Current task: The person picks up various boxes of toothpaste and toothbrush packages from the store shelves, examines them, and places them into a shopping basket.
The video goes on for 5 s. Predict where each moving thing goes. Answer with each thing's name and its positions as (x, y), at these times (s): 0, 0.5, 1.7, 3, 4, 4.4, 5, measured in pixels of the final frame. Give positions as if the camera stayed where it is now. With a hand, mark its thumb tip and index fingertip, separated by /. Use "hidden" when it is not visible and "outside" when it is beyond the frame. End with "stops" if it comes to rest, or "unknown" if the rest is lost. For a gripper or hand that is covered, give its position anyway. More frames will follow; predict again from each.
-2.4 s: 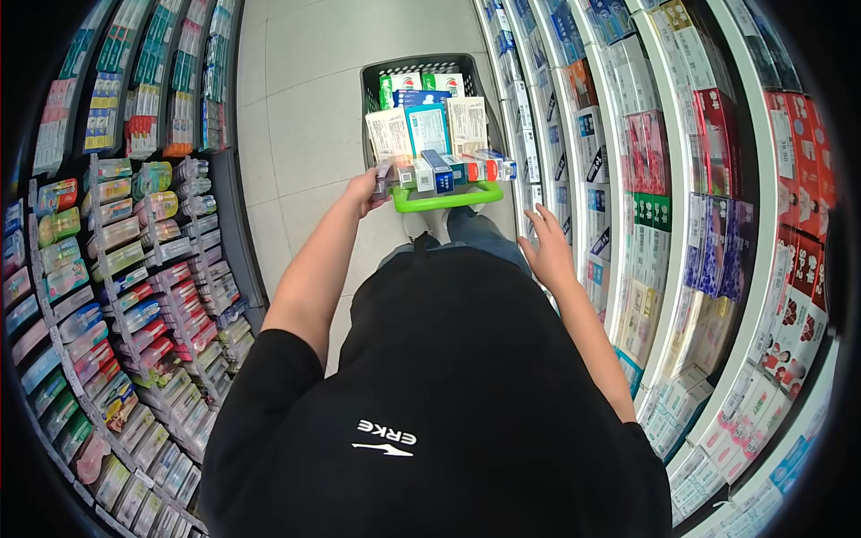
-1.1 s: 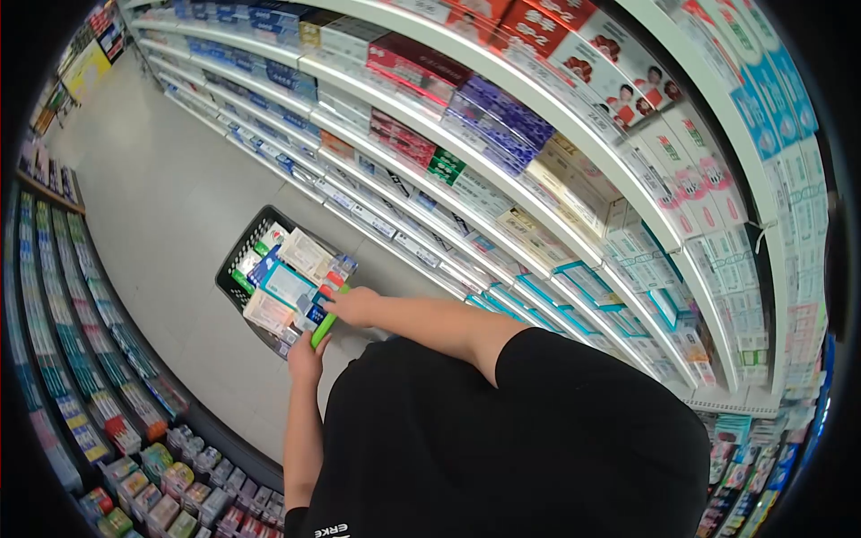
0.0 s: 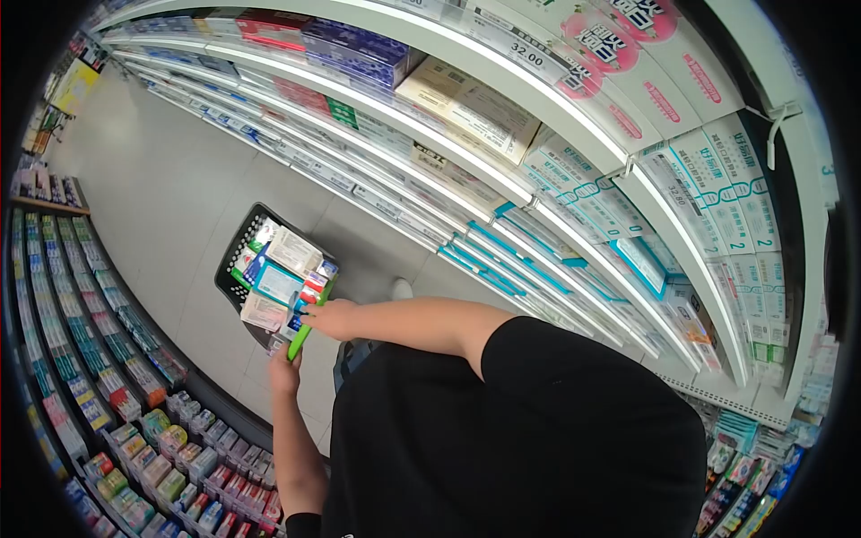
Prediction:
black shopping basket with green handle: (277, 280) (300, 313) (378, 359) (374, 391) (374, 391) (370, 385) (370, 378)
teal and white toothpaste box: (572, 179) (572, 179) (595, 190) (408, 412) (420, 388) (423, 351) (418, 358)
left hand: (299, 350)/(293, 349) (344, 377)/(334, 379) (420, 413)/(418, 422) (423, 429)/(436, 402) (424, 394)/(434, 378) (430, 411)/(423, 413) (436, 417)/(428, 427)
right hand: (327, 327)/(306, 321) (372, 356)/(345, 344) (621, 237)/(651, 217) (464, 430)/(450, 449) (443, 420)/(425, 387) (439, 364)/(439, 340) (425, 379)/(421, 363)

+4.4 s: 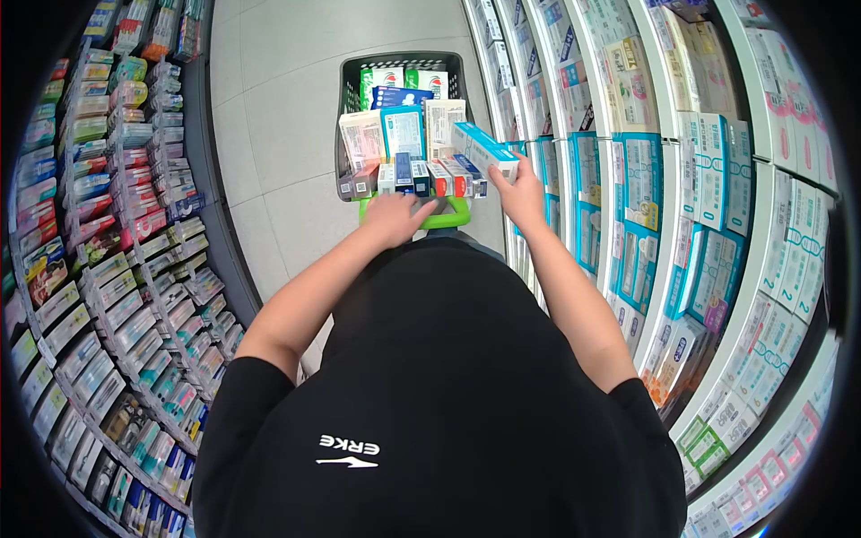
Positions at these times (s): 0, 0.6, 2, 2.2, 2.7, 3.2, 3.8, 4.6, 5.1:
black shopping basket with green handle: (402, 132) (409, 127) (448, 215) (451, 240) (451, 291) (462, 327) (461, 338) (501, 397) (501, 397)
teal and white toothpaste box: (484, 149) (471, 152) (497, 329) stops
orange and white toothpaste box: (673, 363) (673, 363) (673, 363) (673, 363) (673, 363) (673, 363) (680, 358) (503, 433) (500, 457)
left hand: (431, 206)/(411, 210) (429, 218)/(401, 228) (442, 303)/(423, 293) (450, 321)/(431, 311) (456, 361)/(438, 349) (460, 389)/(440, 381) (462, 396)/(442, 386) (458, 412)/(474, 417) (452, 439)/(460, 446)
right hand: (491, 169)/(508, 155) (458, 175)/(466, 160) (449, 305)/(455, 293) (456, 321)/(462, 310) (459, 357)/(464, 345) (629, 399)/(647, 401) (660, 387)/(667, 385) (527, 453)/(541, 442) (533, 474)/(538, 462)

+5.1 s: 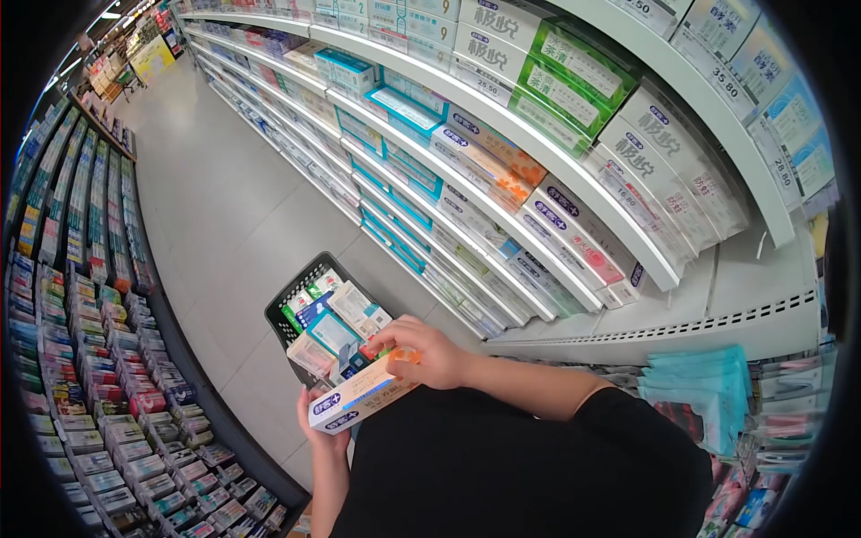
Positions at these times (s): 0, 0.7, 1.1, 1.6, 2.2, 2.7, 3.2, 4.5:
black shopping basket with green handle: (327, 316) (327, 316) (318, 336) (317, 335) (330, 328) (332, 326) (330, 328) (312, 342)
orange and white toothpaste box: (366, 390) (355, 384) (344, 308) (367, 330) (370, 323) stops
pink and white toothpaste box: (579, 235) (579, 235) (579, 235) (579, 235) (579, 235) (578, 236) (570, 223) (339, 325)
left hand: (299, 389)/(321, 401) (286, 392)/(310, 390) (352, 383)/(343, 378) (367, 391)/(350, 387) (367, 390)/(351, 397) (365, 391)/(349, 400) (365, 391)/(350, 399) (358, 391)/(348, 401)
right hand: (386, 368)/(373, 344) (395, 369)/(372, 344) (362, 314)/(358, 299) (360, 331)/(361, 315) (409, 306)/(412, 293) (564, 239)/(587, 220) (562, 248)/(590, 222) (342, 329)/(344, 316)

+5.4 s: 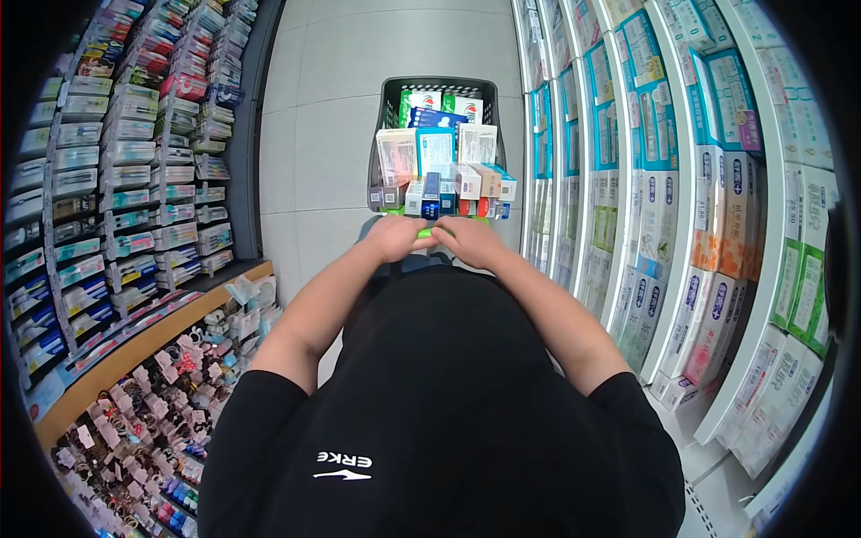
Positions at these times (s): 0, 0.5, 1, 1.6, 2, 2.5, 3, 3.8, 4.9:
black shopping basket with green handle: (436, 152) (431, 143) (430, 140) (427, 135) (419, 120) (425, 117) (418, 140) (336, 115) (239, 76)
left hand: (436, 243)/(421, 235) (397, 169)/(398, 156) (388, 150)/(397, 129) (396, 138)/(395, 124) (436, 210)/(432, 219) (468, 221)/(470, 187) (485, 221)/(483, 192) (413, 152)/(412, 133) (255, 121)/(267, 101)
right hand: (436, 231)/(444, 233) (436, 223)/(450, 236) (439, 228)/(452, 238) (443, 225)/(456, 234) (446, 215)/(460, 225) (473, 191)/(487, 196) (495, 175)/(507, 175) (413, 112)/(430, 110) (270, 86)/(297, 86)

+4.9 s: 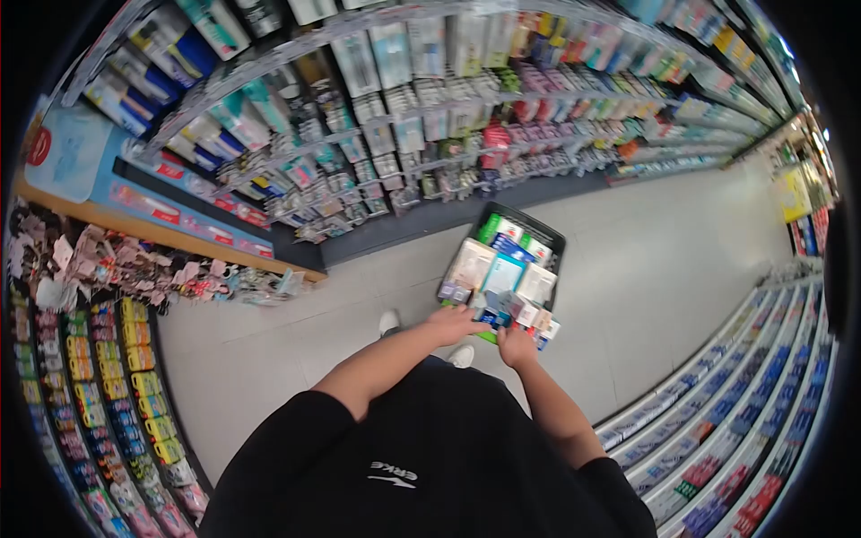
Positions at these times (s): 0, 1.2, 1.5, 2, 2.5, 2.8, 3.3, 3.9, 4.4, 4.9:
black shopping basket with green handle: (503, 272) (464, 266) (461, 272) (459, 271) (457, 265) (461, 270) (461, 269) (467, 281) (466, 279) (462, 275)
yellow, white and blue toothbrush pack: hidden (218, 136) (218, 136) (210, 146) (276, 187) (382, 249) (471, 297) (457, 311) stops
left hand: (467, 330)/(486, 329) (351, 206)/(356, 201) (228, 144)/(205, 144) (211, 143)/(208, 140) (273, 185)/(277, 180) (372, 249)/(368, 239) (423, 278)/(437, 246) (391, 314)/(404, 311) stops
right hand: (501, 327)/(505, 341) (433, 329)/(446, 326) (432, 331)/(442, 329) (432, 332)/(441, 329) (424, 336)/(433, 334) (415, 342)/(433, 317) (475, 327)/(484, 327) (446, 322)/(454, 320) (442, 329)/(450, 327) (442, 323)/(452, 320)

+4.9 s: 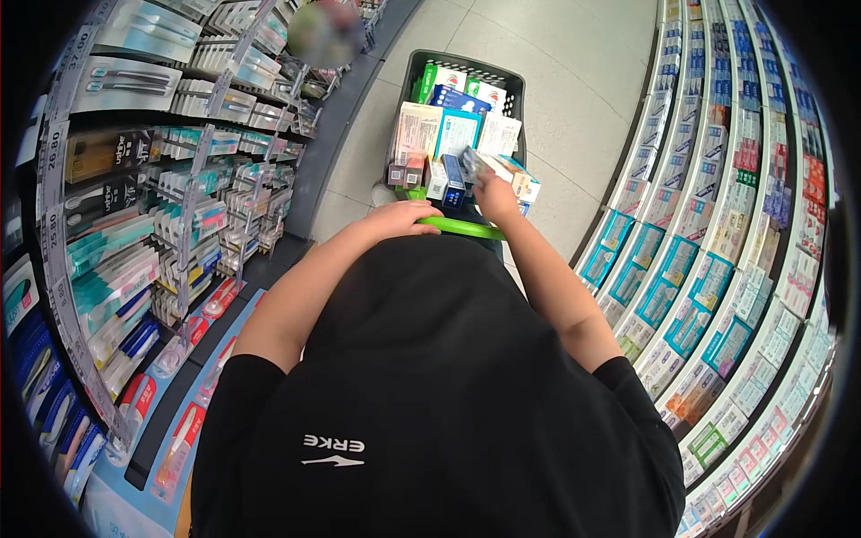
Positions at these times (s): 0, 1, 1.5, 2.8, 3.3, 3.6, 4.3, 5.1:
black shopping basket with green handle: (457, 134) (439, 134) (435, 138) (452, 135) (462, 135) stops
yellow, white and blue toothbrush pack: (472, 167) (450, 179) (450, 179) hidden hidden hidden hidden hidden
teal and pink toothbrush pack: (124, 309) (124, 309) (123, 282) (446, 163) (466, 161) (474, 165) (466, 165) (456, 160)
left hand: (437, 234)/(439, 217) (277, 202)/(271, 192) (129, 292)/(126, 302) (381, 165)/(365, 141) (431, 232)/(440, 214) stops
right hand: (474, 189)/(478, 178) (476, 207)/(478, 208) (478, 208)/(479, 210) (494, 183)/(489, 143) (478, 177)/(486, 160) (491, 174)/(490, 167) (478, 188)/(483, 179) (461, 172)/(467, 166)

